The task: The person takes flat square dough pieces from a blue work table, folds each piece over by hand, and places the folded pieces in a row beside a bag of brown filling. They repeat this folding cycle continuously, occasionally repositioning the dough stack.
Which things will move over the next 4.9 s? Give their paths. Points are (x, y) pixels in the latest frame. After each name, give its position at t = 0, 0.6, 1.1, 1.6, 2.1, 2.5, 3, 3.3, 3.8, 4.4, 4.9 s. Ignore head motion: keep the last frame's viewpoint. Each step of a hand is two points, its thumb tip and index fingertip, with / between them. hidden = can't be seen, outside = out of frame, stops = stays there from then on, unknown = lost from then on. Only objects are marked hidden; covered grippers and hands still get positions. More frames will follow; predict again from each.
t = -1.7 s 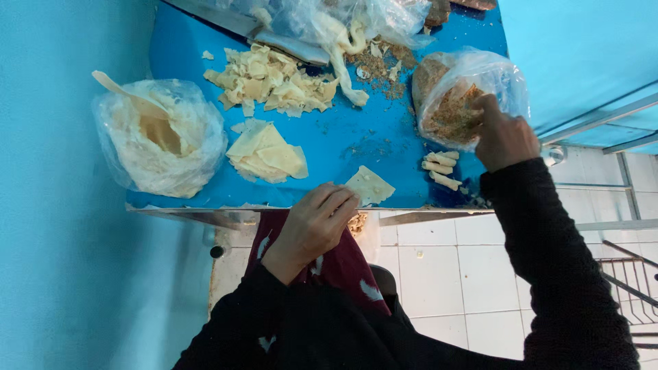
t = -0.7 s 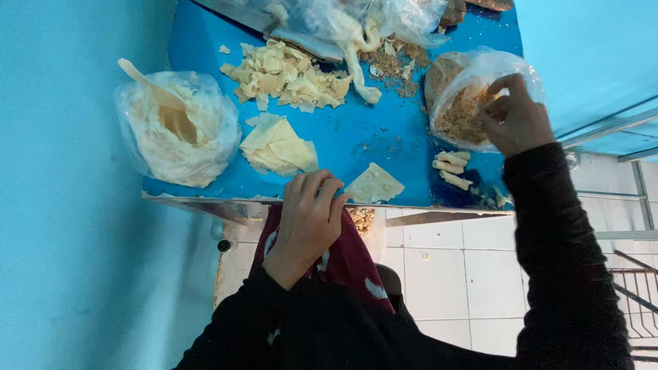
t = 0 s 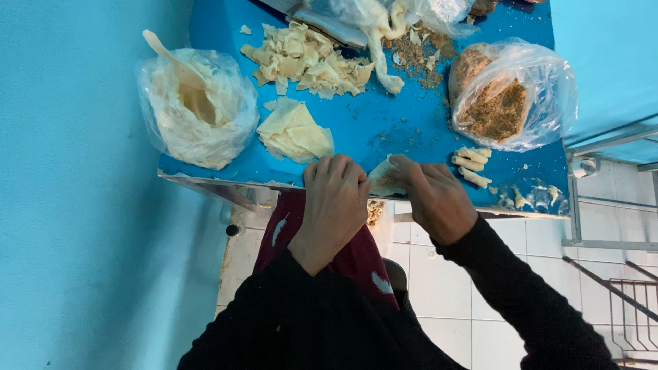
left hand: (369, 183)/(361, 180) (379, 188)/(377, 175) (378, 201)/(390, 180) (382, 200)/(390, 188) (389, 185)/(393, 182) (384, 201)/(388, 190) (387, 181)/(384, 181) (385, 184)/(378, 176) (370, 193)/(375, 188) (364, 204)/(364, 197) (380, 194)/(363, 161)
right hand: (403, 184)/(397, 160) (419, 182)/(424, 153) (416, 183)/(423, 148) (413, 194)/(411, 170) (406, 196)/(404, 168) (399, 186)/(391, 146) (402, 185)/(400, 151) (399, 188)/(394, 147) (398, 190)/(395, 164) (388, 197)/(389, 179) (410, 204)/(384, 161)

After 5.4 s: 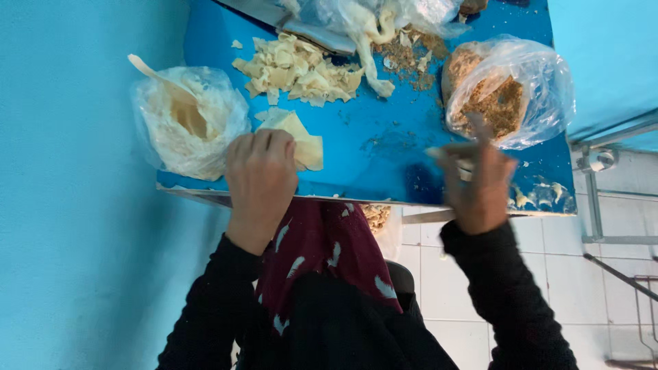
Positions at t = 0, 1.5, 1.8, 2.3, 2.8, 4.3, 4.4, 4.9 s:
thin pale dough wrapper: (436, 154) hidden (472, 130) stops
thin pale dough wrapper: (293, 144) (393, 177) (395, 177) (381, 177) (392, 181) (378, 167) (381, 166) (389, 162)
left hand: (292, 144)/(287, 144) (380, 173)/(376, 174) (383, 174)/(376, 173) (372, 203)/(375, 190) (367, 205)/(381, 189) (358, 191)/(367, 176) (357, 190)/(368, 174) (364, 184)/(374, 173)
right hand: (436, 160)/(468, 123) (406, 169)/(419, 128) (408, 167)/(421, 127) (388, 169)/(403, 128) (603, 233)/(565, 203) (418, 174)/(395, 157) (429, 175)/(402, 166) (482, 103)/(487, 83)

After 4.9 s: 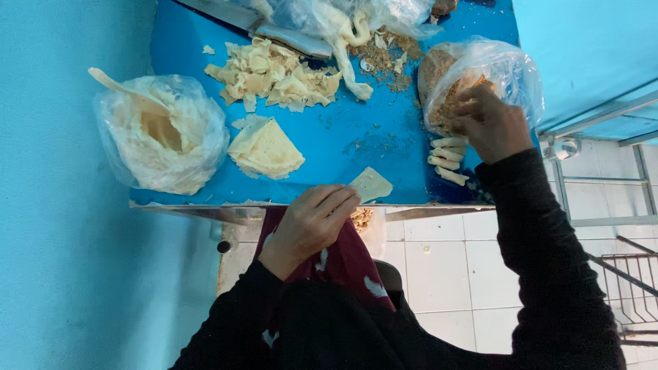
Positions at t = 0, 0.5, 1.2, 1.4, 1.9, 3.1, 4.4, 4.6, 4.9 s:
thin pale dough wrapper: (370, 186) (368, 185) (368, 186) (373, 187) (383, 187) stops
left hand: (346, 209)/(356, 198) (346, 204)/(346, 190) (354, 198)/(344, 194) (358, 197)/(348, 195) (370, 204)/(366, 196) (375, 199)/(381, 186) (379, 180)/(375, 175) (375, 200)/(376, 193) (376, 202)/(377, 192)
right hand: (459, 119)/(463, 99) (465, 105)/(472, 87) (387, 190)/(373, 173) (393, 193)/(386, 172) (410, 189)/(412, 160) (397, 208)/(401, 175) (400, 186)/(397, 155) (397, 191)/(400, 164) (400, 193)/(405, 162)

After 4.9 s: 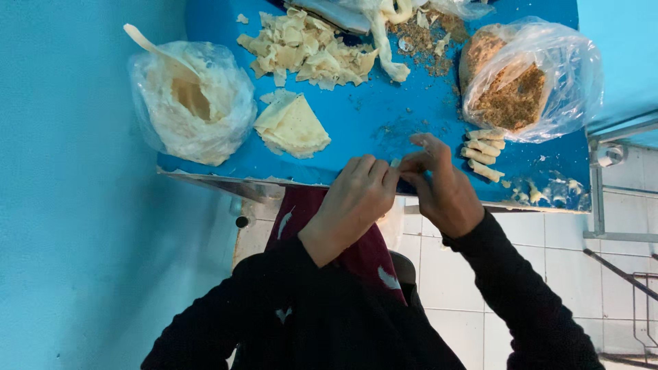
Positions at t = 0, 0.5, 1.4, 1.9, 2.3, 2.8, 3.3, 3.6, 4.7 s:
thin pale dough wrapper: (397, 165) (395, 163) (481, 141) (481, 141) (481, 141) (481, 141) (481, 141) (481, 141) hidden
thin pale dough wrapper: hidden hidden (298, 130) (279, 130) (339, 103) (388, 174) (393, 181) (392, 183) (373, 171)
left hand: (383, 183)/(385, 172) (388, 190)/(378, 171) (297, 152)/(292, 137) (262, 161)/(267, 145) (277, 165)/(280, 141) (370, 208)/(378, 187) (368, 207)/(383, 193) (368, 207)/(383, 193) (343, 200)/(358, 183)
right hand: (411, 176)/(420, 140) (419, 196)/(405, 161) (505, 146)/(519, 116) (291, 139)/(288, 94) (356, 99)/(358, 70) (464, 197)/(459, 186) (603, 240)/(563, 215) (597, 237)/(575, 215) (409, 174)/(383, 152)

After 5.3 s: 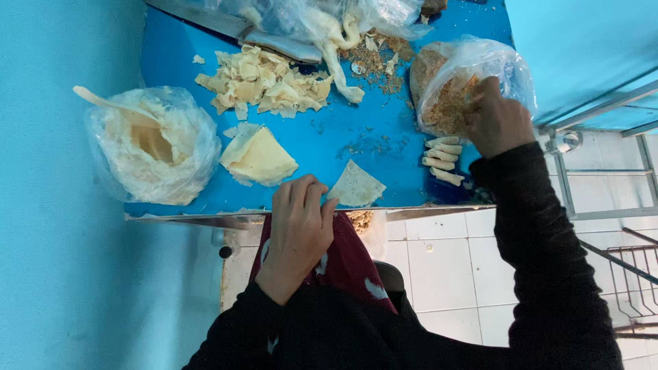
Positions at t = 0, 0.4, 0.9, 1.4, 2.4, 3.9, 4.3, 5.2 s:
left hand: (335, 201)/(326, 190) (333, 192)/(328, 185) (330, 195)/(324, 185) (332, 194)/(325, 187) (339, 202)/(340, 192) (354, 201)/(356, 193) (349, 192)/(353, 187) (344, 199)/(348, 193)
right hand: (474, 113)/(484, 89) (453, 108)/(458, 86) (469, 114)/(484, 81) (416, 133)/(431, 106) (384, 184)/(382, 159) (366, 184)/(353, 146) (368, 184)/(361, 156) (372, 194)/(364, 160)

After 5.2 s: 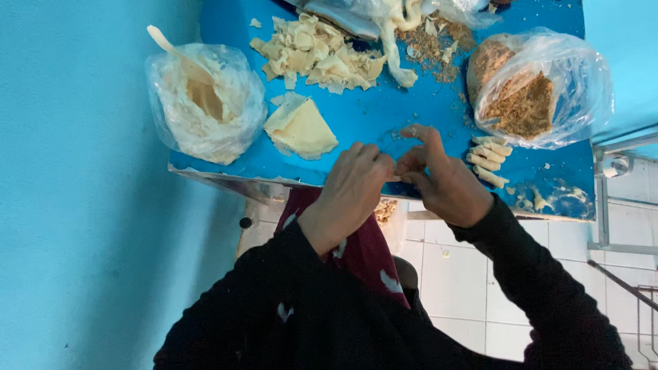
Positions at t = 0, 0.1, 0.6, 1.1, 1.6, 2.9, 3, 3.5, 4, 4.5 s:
thin pale dough wrapper: (396, 177) (397, 175) (393, 162) (411, 156) hidden (487, 153) (487, 153) (487, 153) (487, 153) hidden
thin pale dough wrapper: (302, 127) (302, 127) (302, 127) (307, 128) (320, 98) (388, 187) (387, 187) (385, 180) (388, 168) (408, 142)
left hand: (378, 178)/(384, 171) (381, 180)/(386, 171) (390, 190)/(383, 157) (295, 123)/(292, 124) (305, 91)/(300, 89) (378, 208)/(382, 197) (378, 208)/(379, 199) (366, 180)/(365, 172) (367, 185)/(360, 170) (285, 138)/(285, 117)
right hand: (410, 176)/(409, 135) (412, 178)/(411, 139) (417, 195)/(402, 158) (416, 159)/(435, 118) (447, 144)/(473, 101) (596, 242)/(550, 214) (589, 241)/(549, 210) (539, 193)/(512, 187) (391, 159)/(409, 121) (410, 153)/(447, 107)

